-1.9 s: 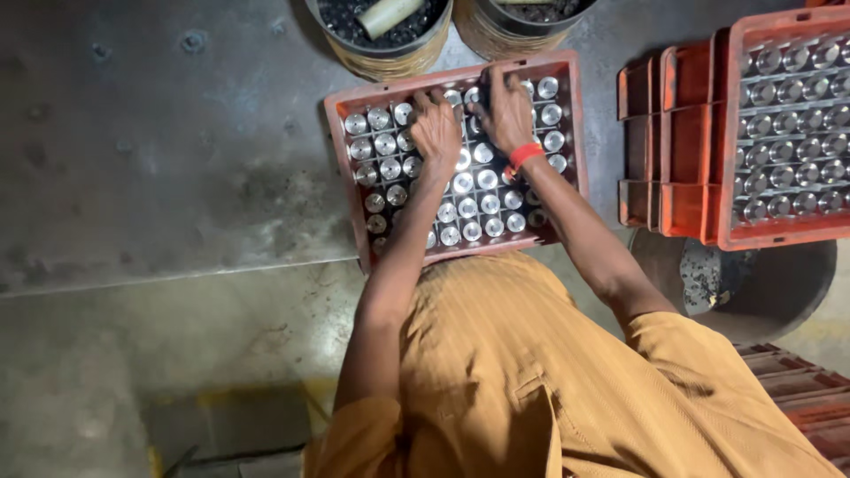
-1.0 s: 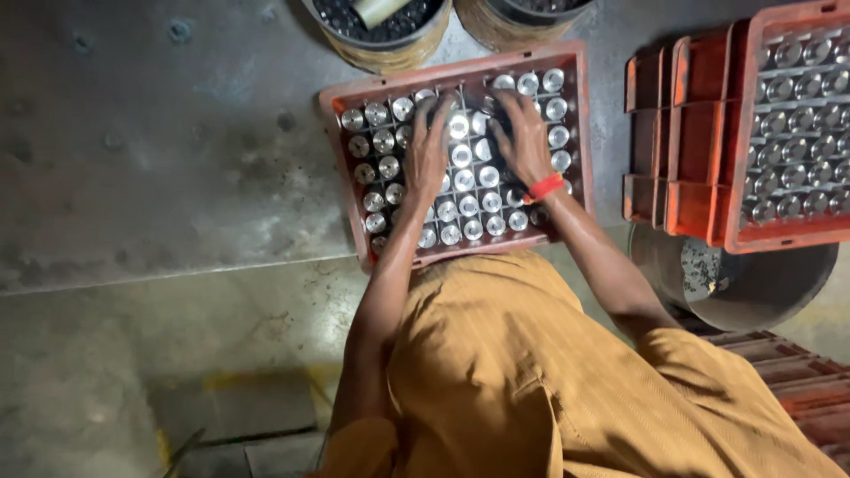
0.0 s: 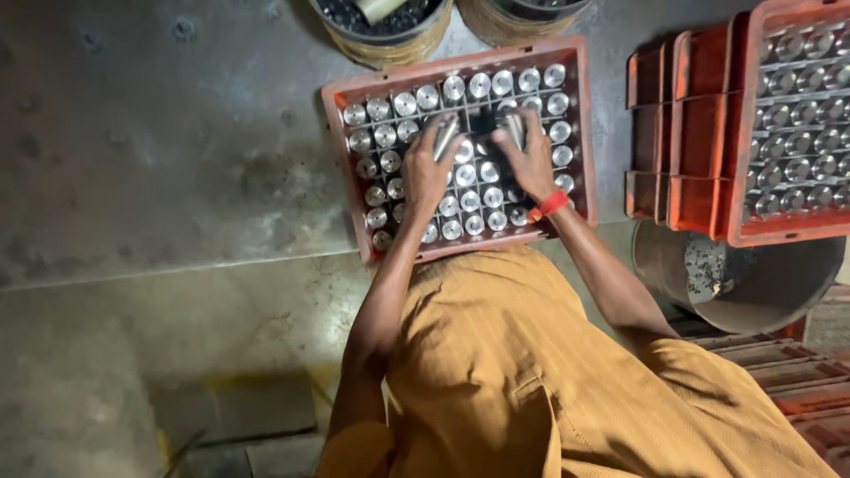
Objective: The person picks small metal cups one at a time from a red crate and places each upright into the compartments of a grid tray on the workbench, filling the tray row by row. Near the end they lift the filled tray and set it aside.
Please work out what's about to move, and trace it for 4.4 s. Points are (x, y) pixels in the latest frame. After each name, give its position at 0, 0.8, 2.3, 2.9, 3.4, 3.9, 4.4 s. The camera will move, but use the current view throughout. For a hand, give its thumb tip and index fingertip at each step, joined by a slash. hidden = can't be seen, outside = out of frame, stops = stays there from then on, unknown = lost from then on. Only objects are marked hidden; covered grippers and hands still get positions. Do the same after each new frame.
shiny metal cylinder: (445, 134) (464, 44) stops
shiny metal cylinder: (514, 131) (490, 22) stops
shiny metal cylinder: (464, 151) (435, 115) (479, 72) stops
shiny metal cylinder: hidden (495, 99) (508, 59) stops
shiny metal cylinder: hidden (458, 141) (466, 137) (483, 113) stops
shiny metal cylinder: hidden (482, 137) (507, 128) (511, 105) stops
shiny metal cylinder: hidden hidden hidden (503, 144) (534, 142) (516, 131) (516, 131)
shiny metal cylinder: hidden hidden hidden hidden (493, 172) (496, 170) (492, 152)
shiny metal cylinder: hidden hidden hidden hidden (515, 165) (519, 161) (562, 127)
left hand: (462, 138)/(448, 112) (473, 123)/(454, 115) (473, 147)/(458, 122) (484, 155)/(470, 138) (485, 159)/(473, 139) (481, 167)/(496, 148) (499, 146)/(491, 141)
right hand: (498, 124)/(512, 103) (506, 93)/(530, 64) (498, 141)/(513, 116) (500, 149)/(516, 120) (520, 153)/(534, 127) (532, 172)/(528, 148) (576, 106)/(579, 87)

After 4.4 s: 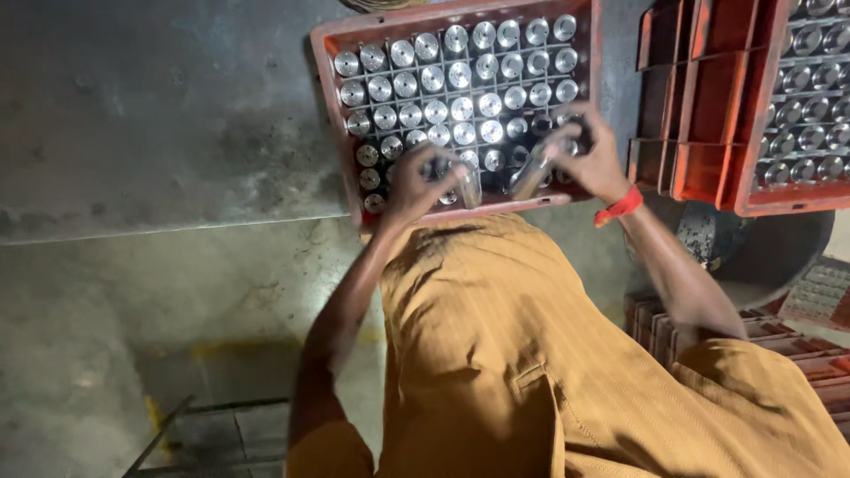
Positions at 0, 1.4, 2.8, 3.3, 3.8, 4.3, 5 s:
shiny metal cylinder: hidden hidden hidden (512, 131) (575, 124) (517, 122) hidden
shiny metal cylinder: hidden hidden hidden hidden hidden (496, 151) (480, 156)
shiny metal cylinder: hidden hidden hidden hidden hidden (520, 149) (557, 155)
left hand: (473, 181)/(466, 173) (516, 63)/(492, 50) (495, 107)/(477, 86) (480, 129)/(467, 114) (473, 108)/(474, 95) (493, 137)/(501, 122) (492, 151)/(490, 141)
right hand: (548, 153)/(553, 130) (522, 62)/(551, 34) (544, 129)/(540, 114) (511, 141)/(526, 120) (586, 105)/(595, 88) (532, 146)/(539, 127) (569, 146)/(555, 136)

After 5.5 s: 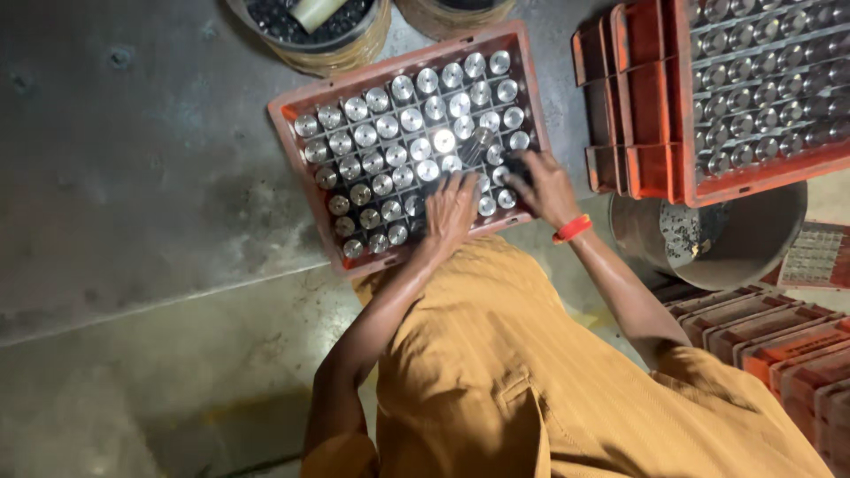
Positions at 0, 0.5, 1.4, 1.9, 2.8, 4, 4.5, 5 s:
shiny metal cylinder: (502, 175) (545, 169) hidden hidden hidden hidden hidden hidden
shiny metal cylinder: hidden hidden hidden hidden hidden (557, 201) (540, 168) hidden
left hand: (474, 178)/(473, 165) (486, 178)/(474, 170) (469, 245)/(490, 219) (483, 251)/(485, 237) (481, 193)/(483, 177) (490, 179)/(492, 157) (502, 177)/(504, 151) (520, 148)/(506, 133)
right hand: (507, 175)/(518, 153) (566, 147)/(583, 121) (535, 228)/(516, 210) (524, 238)/(524, 222) (547, 203)/(545, 191) (547, 211)/(553, 186) (550, 180)/(554, 168) (525, 180)/(531, 160)

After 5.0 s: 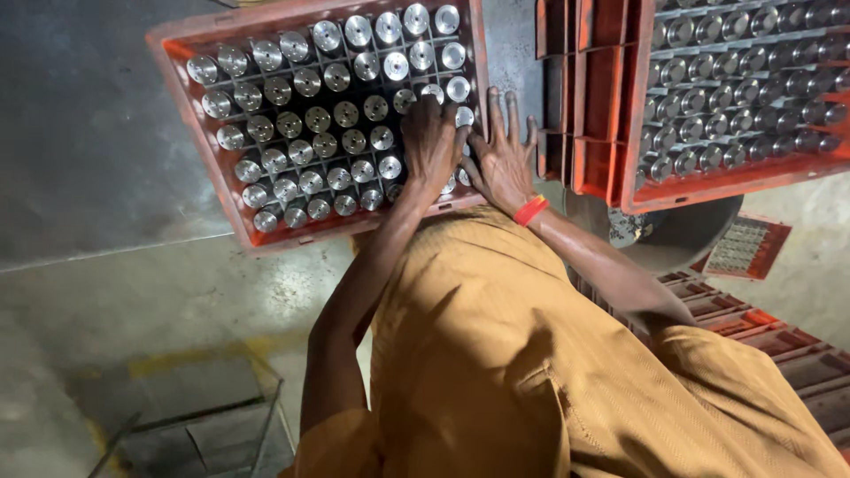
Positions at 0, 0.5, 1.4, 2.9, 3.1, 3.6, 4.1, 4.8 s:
shiny metal cylinder: hidden hidden hidden hidden hidden (469, 16) (481, 46) (452, 25)
left hand: (458, 125)/(444, 106) (423, 105)/(447, 105) (449, 68)/(443, 43) (397, 58)/(400, 40) (347, 107)/(342, 86) (263, 251)/(256, 242) (265, 287)/(256, 281) (264, 263)/(255, 259)
right hand: (460, 160)/(469, 139) (482, 161)/(482, 148) (445, 100)/(458, 68) (463, 104)/(471, 74) (462, 71)/(477, 43) (462, 17)/outside (464, 61)/(491, 11) (495, 73)/(512, 38)

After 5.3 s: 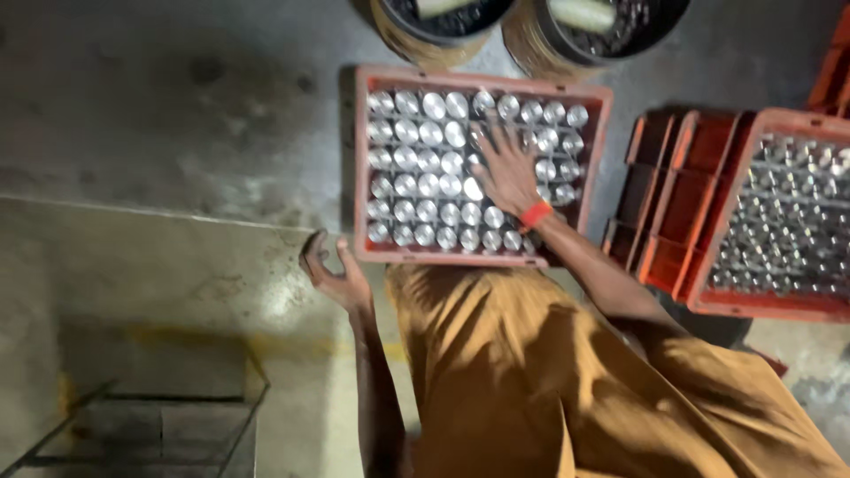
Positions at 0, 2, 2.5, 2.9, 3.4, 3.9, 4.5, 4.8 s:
handful of small black plugs: hidden hidden hidden hidden (459, 214) (402, 208) (352, 253) (362, 253)
left hand: (341, 237)/(324, 231) (374, 151)/(329, 136) (369, 145)/(350, 149) (377, 134)/(351, 138) (383, 189)/(382, 184) (399, 215)/(419, 207) (339, 228)/(357, 224) (350, 228)/(368, 217)

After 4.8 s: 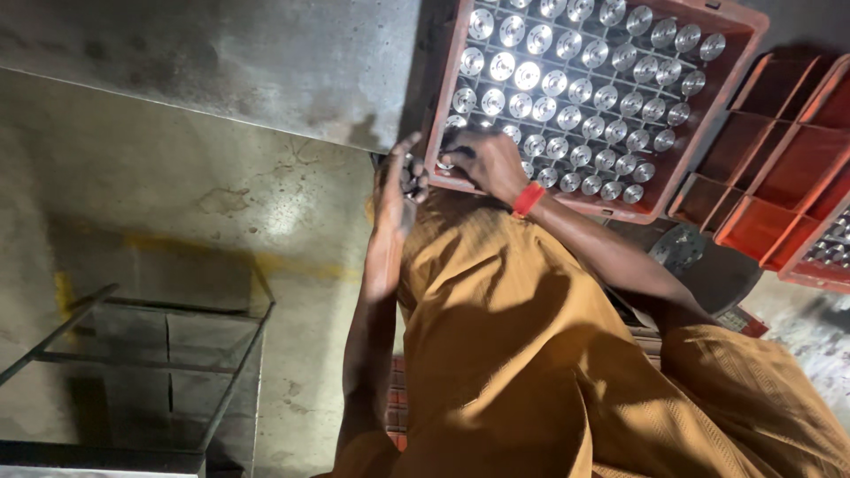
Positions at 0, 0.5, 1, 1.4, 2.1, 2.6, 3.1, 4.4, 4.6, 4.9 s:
handful of small black plugs: (410, 177) (417, 176) (431, 159) (423, 144) (426, 150) (438, 147) (421, 147) (427, 154) (431, 158) (435, 160)
left hand: (402, 146)/(419, 136) (403, 138)/(415, 137) (435, 135)/(440, 118) (411, 119)/(435, 122) (409, 119)/(431, 123) (433, 126)/(444, 109) (410, 125)/(435, 120) (412, 122)/(429, 132) (410, 125)/(430, 138) (421, 132)/(438, 130)
right hand: (449, 155)/(452, 146) (472, 133)/(478, 121) (467, 129)/(465, 110) (470, 112)/(477, 104) (483, 92)/(484, 87) (476, 73)/(479, 56) (486, 36)/(491, 23) outside (512, 26)/outside (487, 78)/(484, 52)

